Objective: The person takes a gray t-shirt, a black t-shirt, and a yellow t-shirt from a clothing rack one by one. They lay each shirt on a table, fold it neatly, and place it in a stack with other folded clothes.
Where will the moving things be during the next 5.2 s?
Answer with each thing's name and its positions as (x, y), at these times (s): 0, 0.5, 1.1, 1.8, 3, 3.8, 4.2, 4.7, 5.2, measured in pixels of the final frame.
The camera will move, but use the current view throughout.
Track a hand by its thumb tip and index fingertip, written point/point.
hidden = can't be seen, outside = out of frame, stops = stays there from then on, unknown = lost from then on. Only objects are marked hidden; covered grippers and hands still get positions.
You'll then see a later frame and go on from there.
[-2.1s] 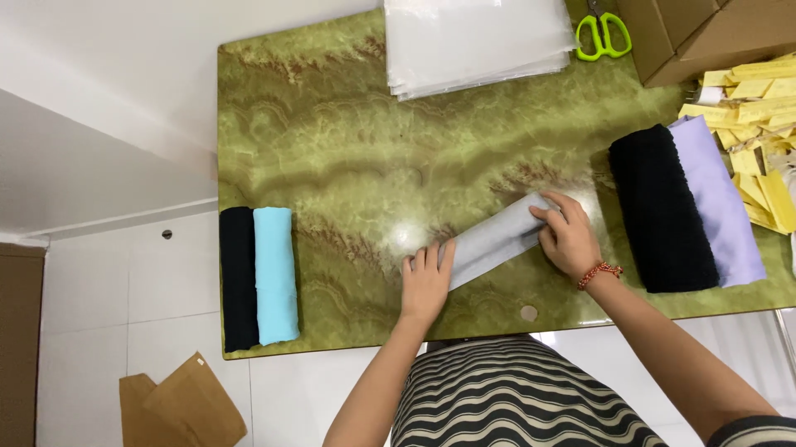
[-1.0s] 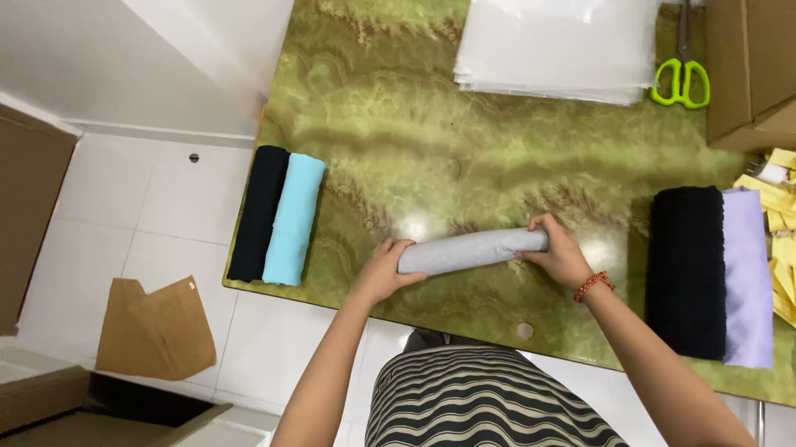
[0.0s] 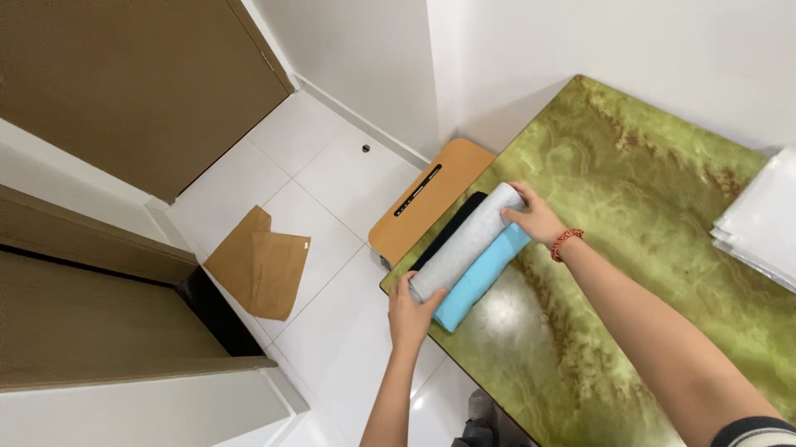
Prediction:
rolled light gray t-shirt: (466, 242) (476, 236) (483, 240) hidden hidden hidden hidden hidden hidden
left hand: (446, 290)/(417, 273) (472, 298)/(453, 262) outside/(660, 414) outside unknown
right hand: (501, 213)/(509, 182) (554, 252)/(571, 231) outside unknown

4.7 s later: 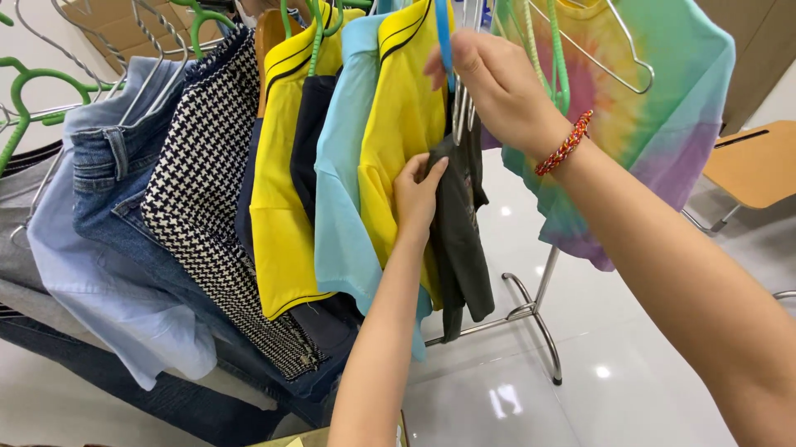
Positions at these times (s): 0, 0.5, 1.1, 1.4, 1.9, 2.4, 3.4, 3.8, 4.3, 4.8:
black printed t-shirt: (461, 236) (480, 282) (579, 346) (633, 377) (683, 376) (674, 346) (693, 336) (683, 332) (686, 369) (693, 426)
blue plastic hanger: (444, 35) (439, 60) (439, 60) hidden hidden hidden hidden hidden hidden hidden
left hand: (444, 160)/(443, 159) (464, 182)/(462, 172) (528, 275)/(513, 266) (574, 323)/(551, 315) (676, 433)/(581, 382) (638, 400)/(622, 396) (668, 366)/(638, 362) (652, 375)/(638, 369) (541, 416)/(537, 411) outside
right hand: (457, 39)/(428, 74) (497, 116)/(492, 80) (552, 278)/(546, 270) (583, 290)/(571, 294) (635, 281)/(627, 287) (668, 247)/(661, 253) (692, 248)/(686, 256) (687, 242)/(680, 247) (680, 246)/(676, 251) (682, 297)/(687, 311)

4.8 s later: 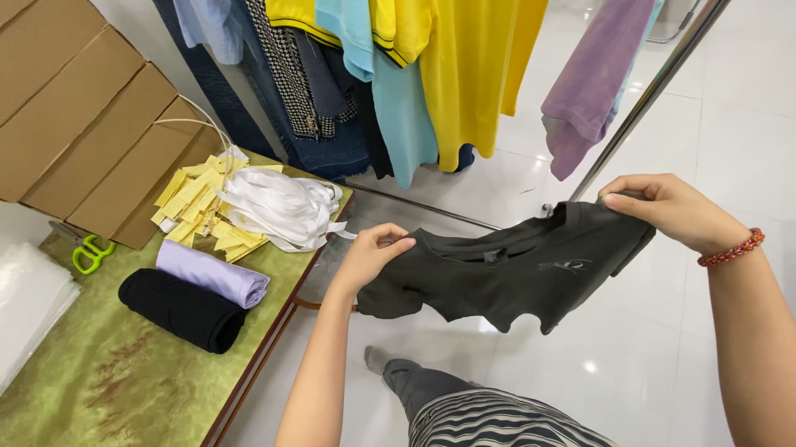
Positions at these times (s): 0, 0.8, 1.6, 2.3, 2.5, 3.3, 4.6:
black printed t-shirt: (504, 269) (465, 287) (478, 277) (494, 270) (502, 273) (529, 255) (355, 418)
left hand: (413, 241)/(410, 245) (473, 219)/(469, 220) (480, 220)/(483, 224) (446, 233)/(457, 233) (452, 244)/(470, 230) (492, 293)/(484, 289) outside
right hand: (604, 198)/(600, 215) (480, 240)/(475, 243) (476, 228)/(481, 204) (492, 210)/(486, 199) (495, 211)/(488, 199) (535, 195)/(537, 184) (312, 373)/(327, 350)

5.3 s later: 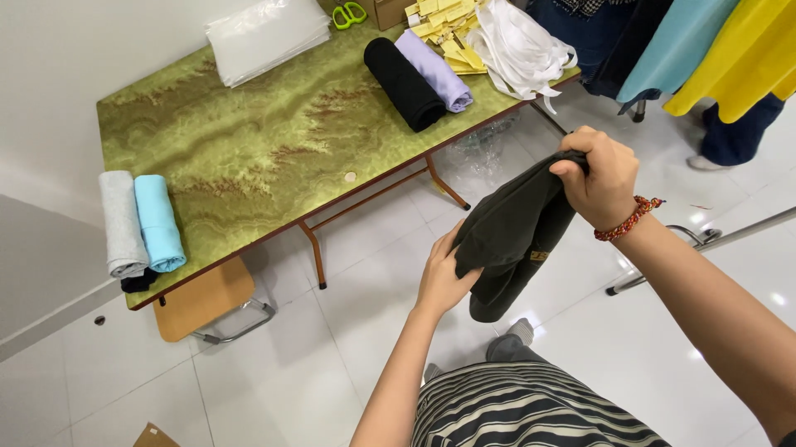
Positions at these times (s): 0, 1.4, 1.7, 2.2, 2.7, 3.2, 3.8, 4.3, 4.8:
black printed t-shirt: (516, 233) (481, 191) (438, 189) (382, 232) (319, 216) (263, 127) (299, 141) (300, 140) (299, 133)
left hand: (480, 268)/(472, 240) (383, 230)/(375, 233) (350, 253)/(345, 254) (270, 292)/(264, 298) (208, 279)/(210, 274) (163, 188)/(168, 189) (211, 158)/(210, 167) (211, 174)/(200, 181) (233, 172)/(207, 168)
right hand: (553, 164)/(563, 153) (569, 105)/(569, 99) (532, 91)/(529, 92) (404, 124)/(412, 111) (319, 108)/(323, 106) (241, 14)/(246, 9) (282, 63)/(286, 59) (291, 77)/(283, 61) (251, 128)/(241, 115)

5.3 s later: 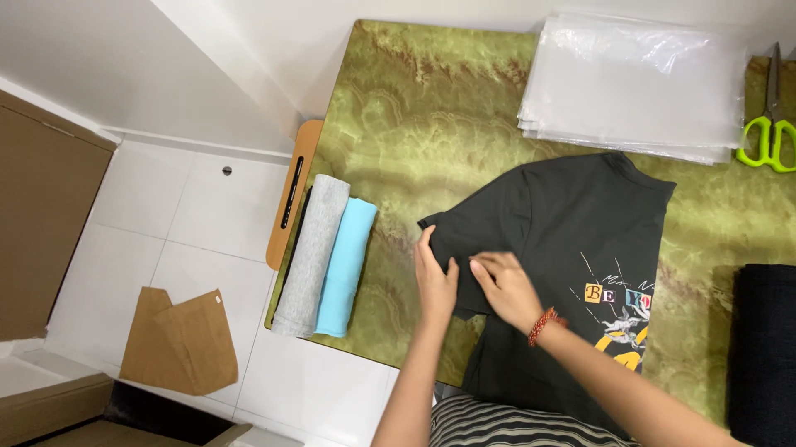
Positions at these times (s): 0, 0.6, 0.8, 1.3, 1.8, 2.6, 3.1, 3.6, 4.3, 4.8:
black printed t-shirt: (572, 286) (570, 294) (570, 294) (568, 297) (574, 292) (575, 282) (578, 293) (572, 296) (571, 307) (565, 314)
left hand: (449, 260)/(433, 225) (506, 325)/(457, 283) (495, 316)/(488, 285) (484, 320)/(491, 290) (518, 262)/(505, 240) (548, 180)/(547, 173) (541, 205)/(536, 201) (548, 203)/(545, 185) (542, 221)/(546, 218) (533, 232)/(542, 216)
right hand: (471, 265)/(468, 263) (524, 236)/(516, 241) (568, 257)/(556, 262) (610, 342)/(628, 327) (668, 237)/(677, 222) (645, 200)/(647, 192) (651, 221)/(652, 224) (634, 222)/(643, 201) (634, 249)/(643, 233) (637, 259)/(643, 243)

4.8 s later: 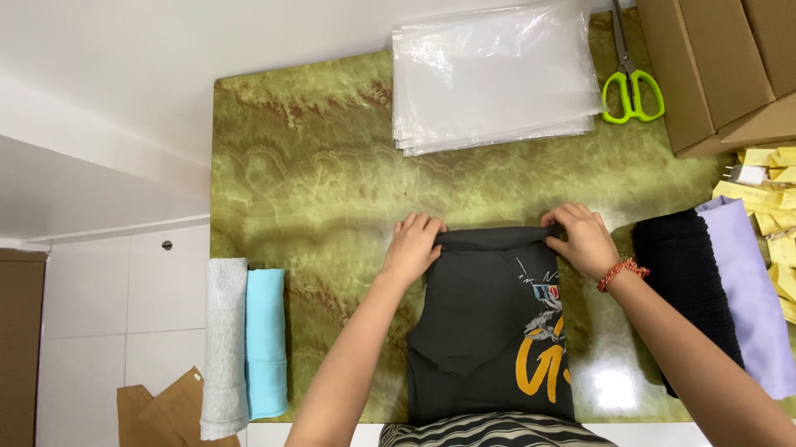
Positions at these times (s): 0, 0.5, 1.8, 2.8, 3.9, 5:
black printed t-shirt: (491, 320) (491, 335) (489, 354) (489, 322) (492, 332) (487, 355)
left hand: (438, 250)/(441, 232) (442, 275)/(444, 269) (438, 306)/(437, 304) (431, 258)/(429, 237) (419, 284)/(433, 267) (432, 317)/(438, 302)
right hand: (546, 244)/(546, 227) (563, 267)/(555, 260) (542, 293)/(550, 287) (536, 242)/(537, 223) (513, 247)/(524, 228) (537, 302)/(543, 273)

